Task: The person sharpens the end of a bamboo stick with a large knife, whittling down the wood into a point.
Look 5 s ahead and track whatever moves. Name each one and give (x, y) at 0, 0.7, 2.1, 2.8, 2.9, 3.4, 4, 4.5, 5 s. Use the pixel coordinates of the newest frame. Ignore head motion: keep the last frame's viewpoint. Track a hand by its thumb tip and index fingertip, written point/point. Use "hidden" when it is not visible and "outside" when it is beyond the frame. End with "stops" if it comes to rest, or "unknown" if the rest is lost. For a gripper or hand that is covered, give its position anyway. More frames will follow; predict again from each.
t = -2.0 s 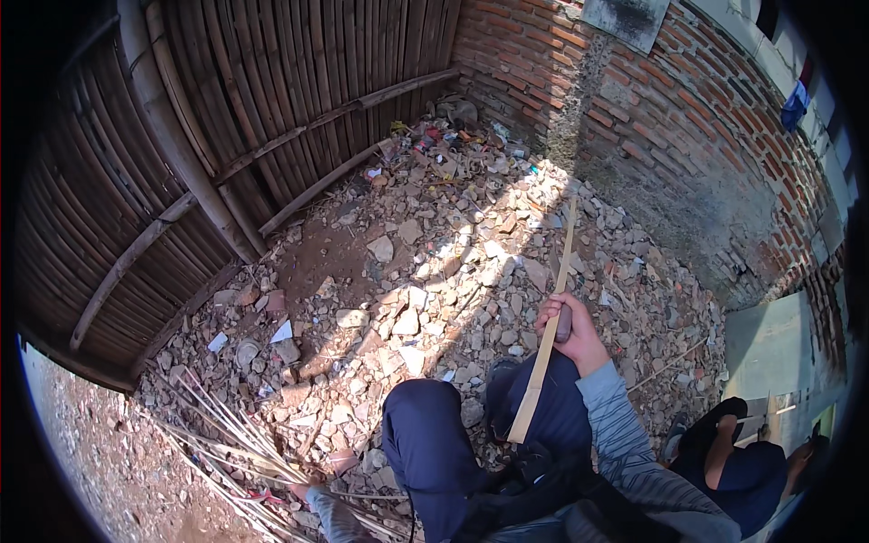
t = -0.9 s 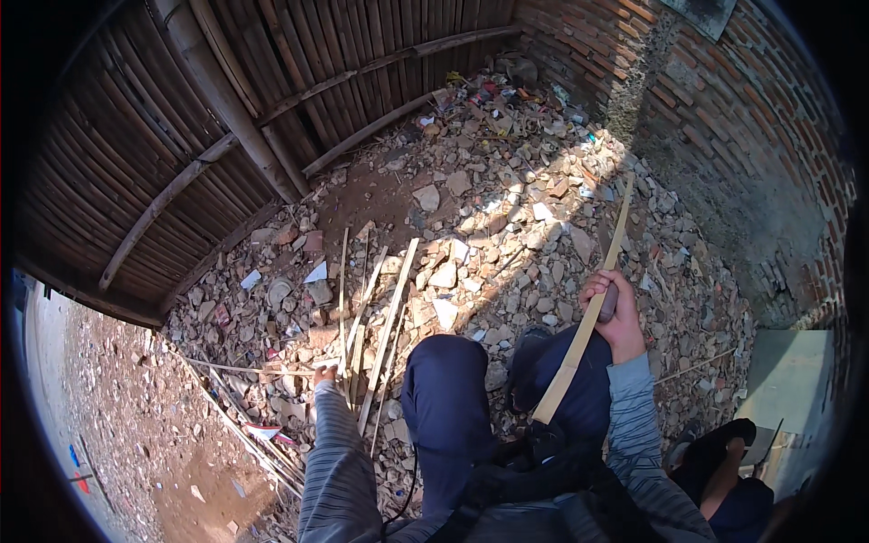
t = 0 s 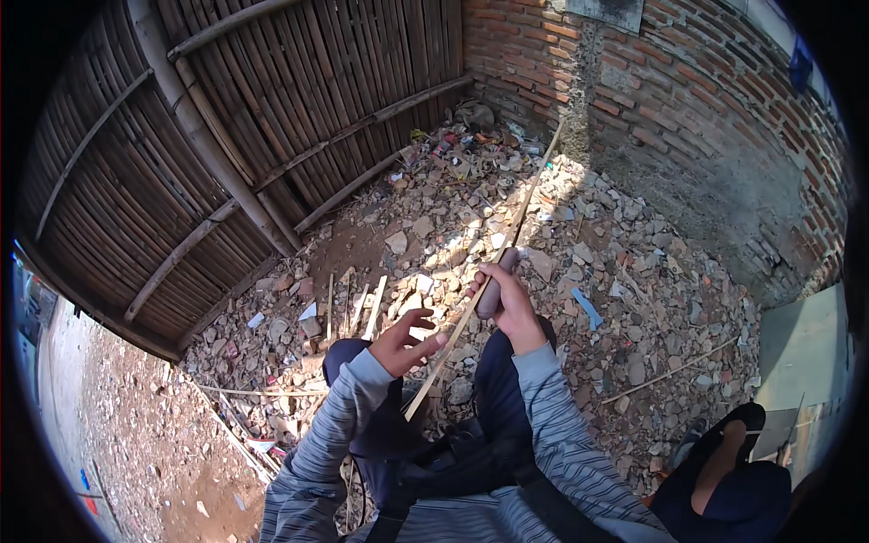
long flat bamboo stick: (492, 276) (441, 275) (397, 282) (375, 259) (372, 261) (358, 264) stops
large knife with a wooden handle: (508, 261) (534, 255) (480, 299) (453, 315) (455, 317) (448, 330) (441, 333) (438, 327) (427, 320)
left hand: (441, 337)/(431, 316) (425, 329)/(417, 331) (394, 288)/(392, 278) (352, 221)/(355, 246) (347, 222)/(350, 247) (333, 230)/(338, 254) stops
right hand: (485, 264)/(481, 269) (516, 298)/(516, 301) (474, 349)/(477, 362) (462, 340)/(460, 359) (461, 338)/(458, 357) (450, 357)/(459, 364) (444, 360)/(453, 367) stops

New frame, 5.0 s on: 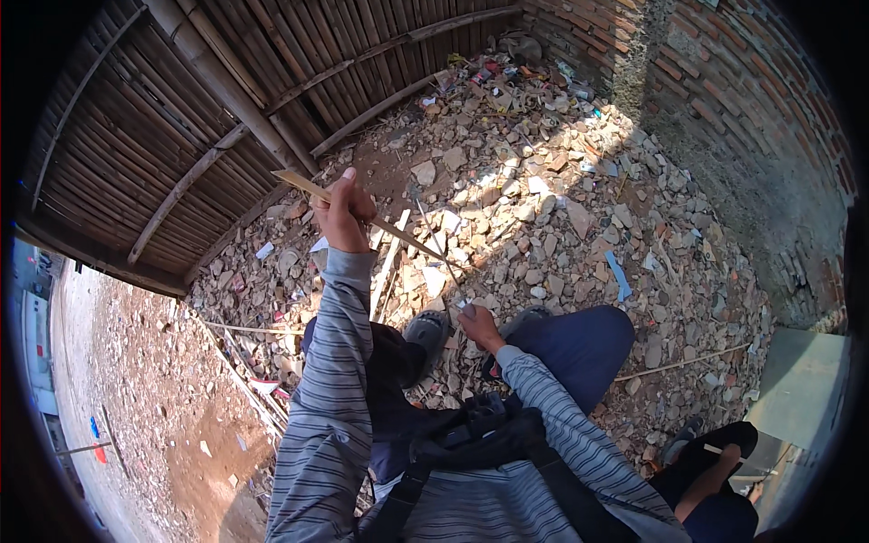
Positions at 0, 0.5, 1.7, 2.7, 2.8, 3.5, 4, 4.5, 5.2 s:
long flat bamboo stick: (369, 220) (371, 220) (389, 228) (371, 220) (376, 224) (382, 229) (376, 218) (388, 221) (408, 212)
large knife with a wooden handle: (447, 266) (454, 280) (460, 293) (466, 279) (460, 281) (459, 286) (463, 284) (475, 277) (467, 281)
left hand: (345, 173)/(346, 205) (349, 173)/(347, 205) (372, 203)/(356, 224) (353, 170)/(354, 179) (347, 174)/(350, 199) (346, 183)/(352, 214) (356, 179)/(354, 190) (362, 179)/(367, 182) (438, 200)/(439, 215)

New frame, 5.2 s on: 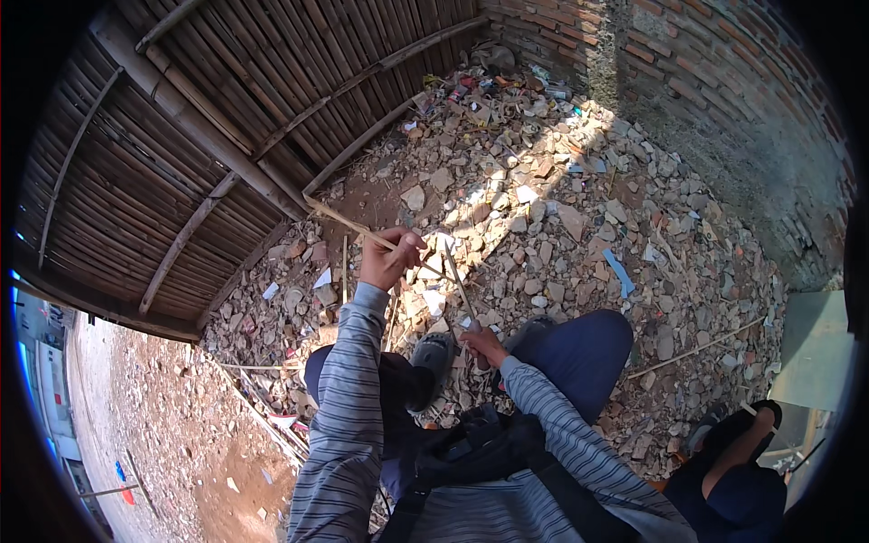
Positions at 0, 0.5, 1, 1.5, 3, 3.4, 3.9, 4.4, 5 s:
large knife with a wooden handle: (464, 299) (463, 289) (461, 289) (460, 297) (460, 306) (467, 300) (468, 293) (458, 287) (474, 280)
left hand: (414, 229)/(419, 243) (385, 212)/(394, 241) (384, 218)/(390, 242) (387, 226)/(391, 243) (404, 242)/(400, 260) (418, 240)/(408, 262) (420, 246)/(409, 267) stops

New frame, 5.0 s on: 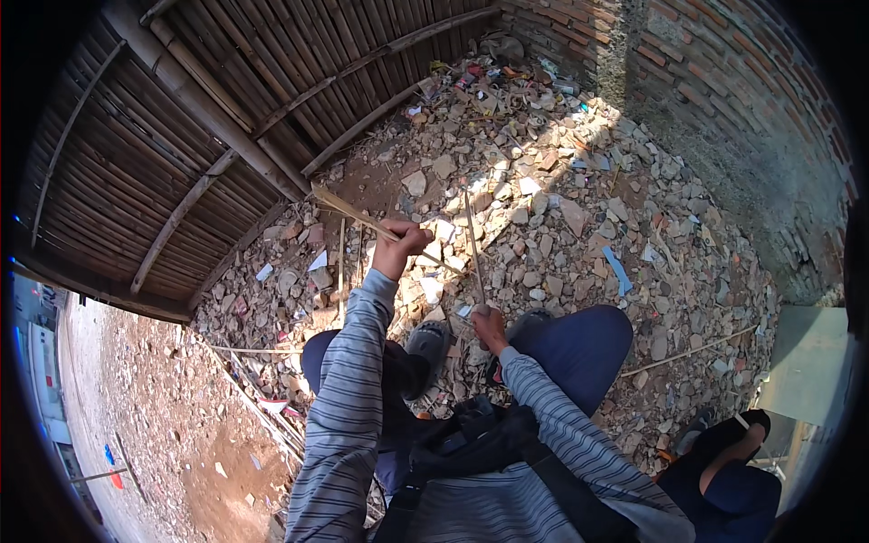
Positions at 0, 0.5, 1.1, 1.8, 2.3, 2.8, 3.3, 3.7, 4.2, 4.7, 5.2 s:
long flat bamboo stick: (390, 235) (395, 233) (402, 233) (375, 226) (364, 293) (430, 262) (368, 297) (332, 278) (346, 317) (364, 330) (360, 343)
large knife with a wooden handle: (477, 269) (466, 288) (475, 288) (503, 261) (573, 206) (577, 174) (527, 201) (480, 294) (457, 291) (458, 304) (449, 302)
left hand: (427, 233)/(414, 251) (433, 232)/(418, 250) (427, 233)/(415, 252) (394, 213)/(384, 239) (271, 317)/(283, 321) (413, 397)/(375, 345) (431, 252)/(419, 253) (408, 292)/(401, 286) (423, 306)/(414, 306) (431, 313)/(426, 312) (430, 323)/(426, 321)
right hand: (476, 314)/(478, 318) (475, 322)/(478, 329) (473, 325)/(476, 329) (484, 294)/(483, 305) (526, 227)/(522, 224) (519, 205)/(525, 202) (499, 222)/(491, 231) (474, 308)/(482, 324) (460, 323)/(473, 337) (463, 337)/(473, 333) (462, 334)/(471, 331)

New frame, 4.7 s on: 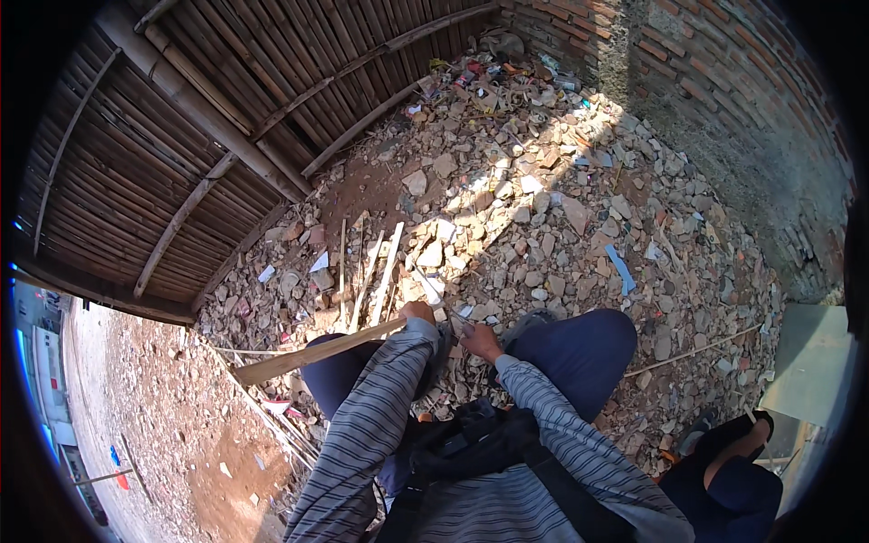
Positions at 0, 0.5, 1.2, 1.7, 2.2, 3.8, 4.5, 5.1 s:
long flat bamboo stick: (356, 339) (353, 352) (358, 351) (360, 368) (359, 362) (349, 300) (340, 277) (339, 276)
large knife with a wooden handle: (448, 308) (439, 307) (440, 315) (445, 320) (449, 314) (445, 297) (442, 287) (437, 291)
left hand: (422, 319)/(417, 318) (422, 329)/(417, 327) (421, 329)/(416, 327) (421, 330)/(417, 329) (420, 331)/(416, 329) (414, 300)/(410, 302) (409, 288)/(405, 291) (412, 290)/(407, 291)

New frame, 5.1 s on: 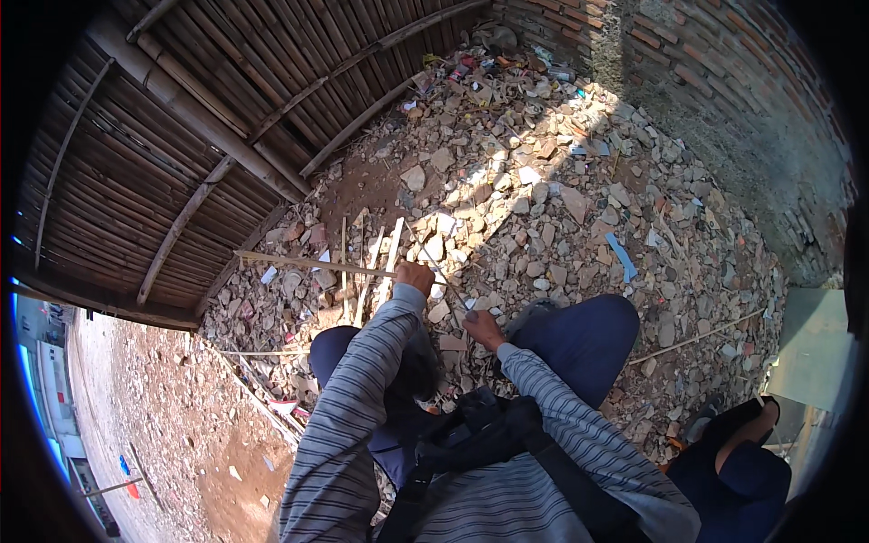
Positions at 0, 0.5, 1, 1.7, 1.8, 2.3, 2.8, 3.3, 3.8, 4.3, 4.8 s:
long flat bamboo stick: (348, 267) (345, 273) (346, 270) (346, 272) (346, 269) (347, 272) (350, 270) (347, 281) (349, 280) (346, 294) (347, 299)
large knife with a wooden handle: (447, 281) (444, 265) (450, 279) (444, 264) (448, 288) (445, 264) (450, 284) (452, 294) (453, 295) stops

